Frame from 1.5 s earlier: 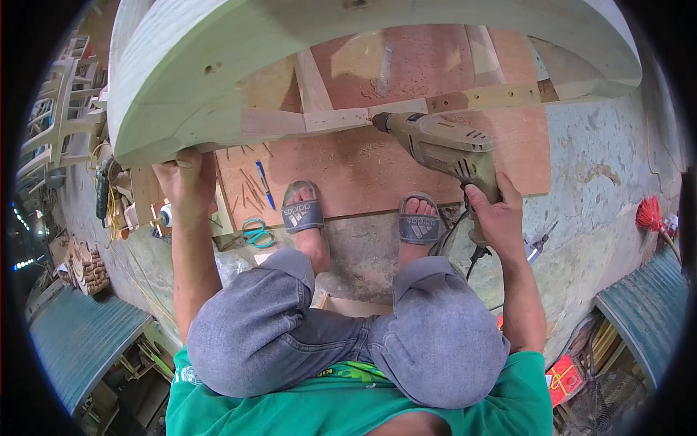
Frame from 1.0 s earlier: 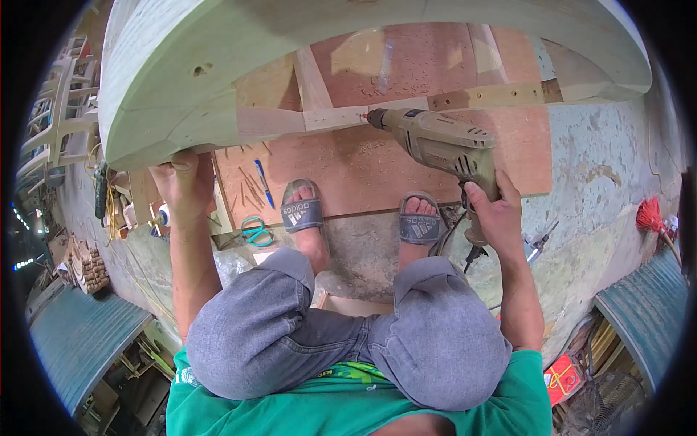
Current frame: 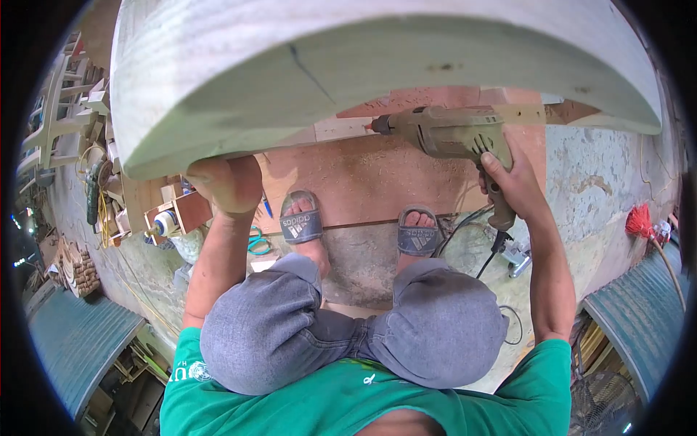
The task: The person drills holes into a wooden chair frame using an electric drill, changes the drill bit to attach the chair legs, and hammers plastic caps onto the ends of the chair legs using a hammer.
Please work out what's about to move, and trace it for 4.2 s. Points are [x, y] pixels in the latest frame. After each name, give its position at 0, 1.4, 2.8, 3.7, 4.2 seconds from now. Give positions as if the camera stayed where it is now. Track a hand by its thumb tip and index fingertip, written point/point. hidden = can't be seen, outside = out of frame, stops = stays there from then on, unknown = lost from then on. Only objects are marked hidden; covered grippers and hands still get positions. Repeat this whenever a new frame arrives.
wooden chair frame: [338, 54] [356, 25] [321, 49] [304, 46] [333, 27]
left hand: [178, 164]/[191, 109] [188, 167]/[174, 99] [177, 158]/[171, 108] [182, 158]/[167, 105] [186, 168]/[168, 96]
right hand: [483, 153]/[491, 131] [481, 179]/[488, 142] [487, 159]/[487, 137] [478, 157]/[482, 125] [496, 168]/[496, 134]

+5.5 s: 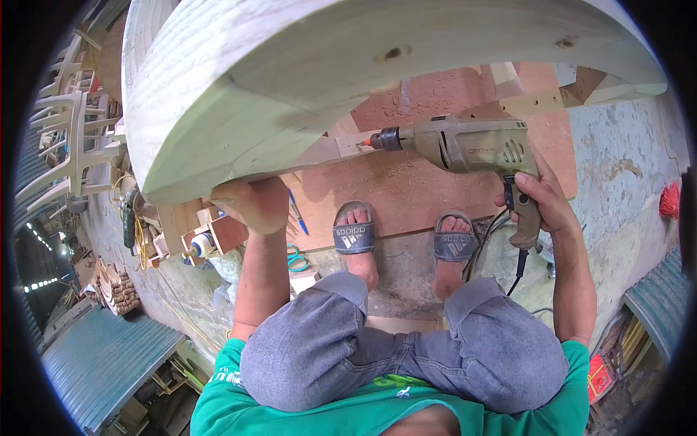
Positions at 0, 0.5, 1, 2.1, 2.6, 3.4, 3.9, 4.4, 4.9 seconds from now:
olive-green electric drill: [474, 146] [465, 127] [462, 130] [586, 329] [571, 367] [560, 299] [482, 180] [460, 154] [469, 132]
wooden chair frame: [327, 60] [333, 71] [324, 76] hidden [591, 65] [482, 35] [398, 51] [387, 78] [386, 77]
left hand: [207, 182]/[195, 134] [198, 191]/[193, 137] [197, 191]/[191, 139] [106, 232]/[51, 148] unknown
right hand: [518, 174]/[514, 141] [505, 148]/[512, 112] [497, 152]/[503, 116] [575, 376]/[590, 356] [552, 404]/[565, 391] [553, 347]/[566, 328] [509, 227]/[514, 205] [489, 198]/[491, 178] [501, 149]/[502, 133]

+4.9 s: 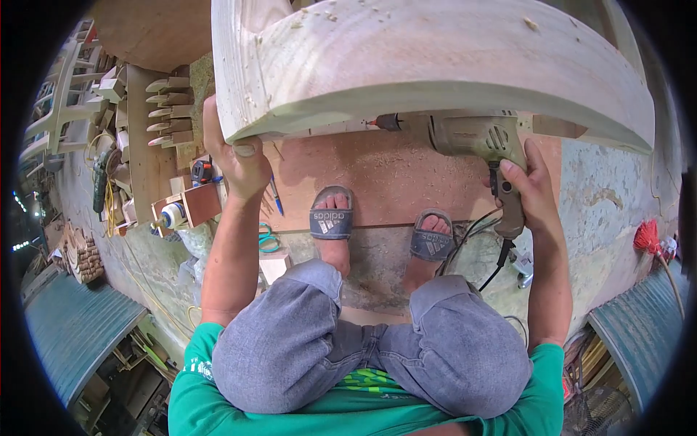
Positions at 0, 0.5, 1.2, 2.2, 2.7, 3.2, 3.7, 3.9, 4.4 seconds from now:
olive-green electric drill: [474, 136] [459, 151] [429, 179] [458, 162] [457, 166] [456, 167] [450, 157] [454, 140] [477, 162]
wooden chair frame: [408, 65] [406, 66] [387, 67] [380, 69] [412, 63] [412, 63] [412, 63] [412, 63] [411, 85]
left hand: [241, 145]/[240, 91] [241, 142]/[240, 91] [246, 139]/[240, 87] [246, 140]/[226, 97] [410, 129]/[444, 136] [408, 129]/[441, 137] [402, 135]/[429, 148] [299, 177]/[286, 173] [272, 143]/[252, 105]
right hand: [504, 159]/[505, 143] [483, 191]/[497, 160] [436, 231]/[456, 206] [472, 201]/[482, 173] [470, 208]/[484, 178] [468, 210]/[483, 178] [469, 191]/[482, 162] [476, 158]/[480, 140] [474, 164]/[481, 159]

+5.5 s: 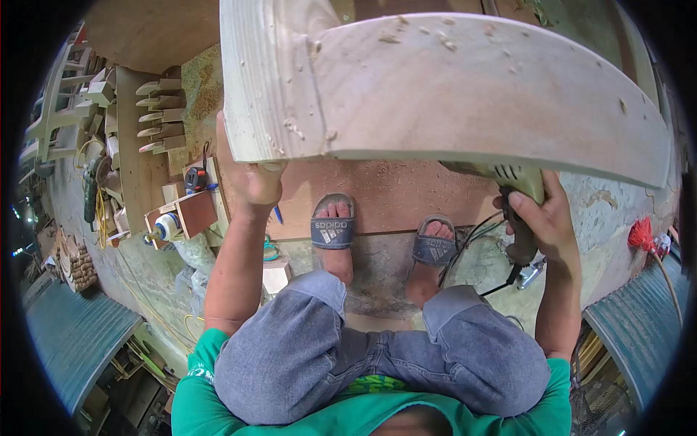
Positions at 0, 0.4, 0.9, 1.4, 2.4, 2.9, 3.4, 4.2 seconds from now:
olive-green electric drill: [506, 178] [485, 174] [473, 169] [450, 151] [472, 167] [471, 170] [456, 173] [438, 151]
wooden chair frame: [425, 93] [424, 90] [422, 86] [427, 76] [421, 80] [427, 85] [421, 86] [423, 73]
right hand: [511, 195]/[517, 154] [500, 198]/[501, 154] [478, 189]/[483, 157] [463, 181]/[485, 144] [504, 201]/[506, 161] [492, 198]/[490, 160] [468, 201]/[477, 150] [458, 182]/[467, 136]

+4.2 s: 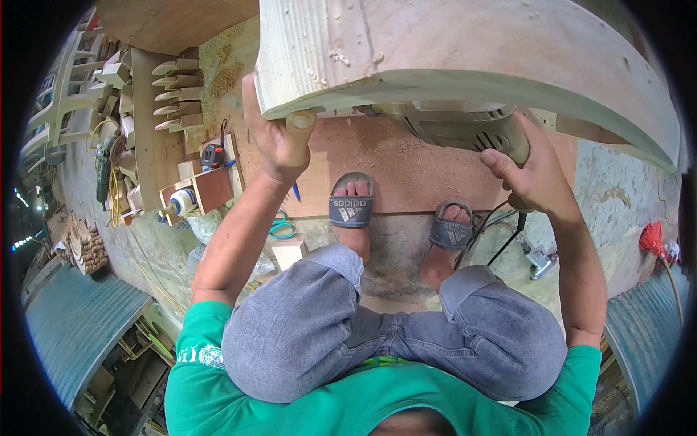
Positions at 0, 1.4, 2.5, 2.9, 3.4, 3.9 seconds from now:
olive-green electric drill: [463, 126] [560, 341] [626, 214] [524, 45] outside outside
wooden chair frame: [446, 54] [498, 83] [434, 113] [419, 104] stops
right hand: [483, 156]/[491, 114] [544, 377]/[558, 366] [632, 269]/[650, 252] [579, 85]/[585, 49] outside outside

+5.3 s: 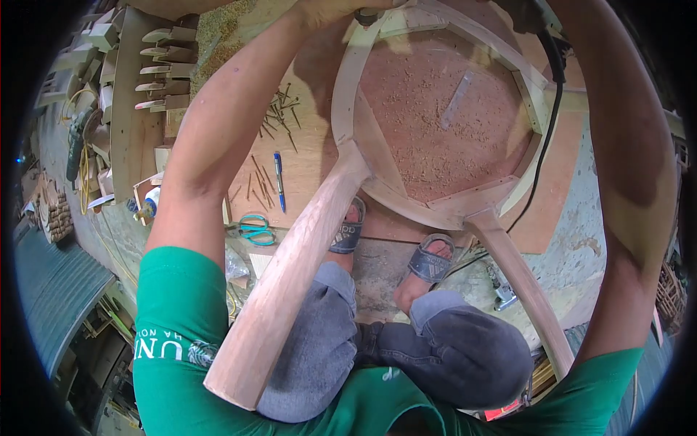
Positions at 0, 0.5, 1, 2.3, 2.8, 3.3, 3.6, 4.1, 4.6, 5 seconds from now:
olive-green electric drill: hidden hidden outside outside [362, 15] [350, 34] [350, 13] hidden [634, 200] [623, 183]

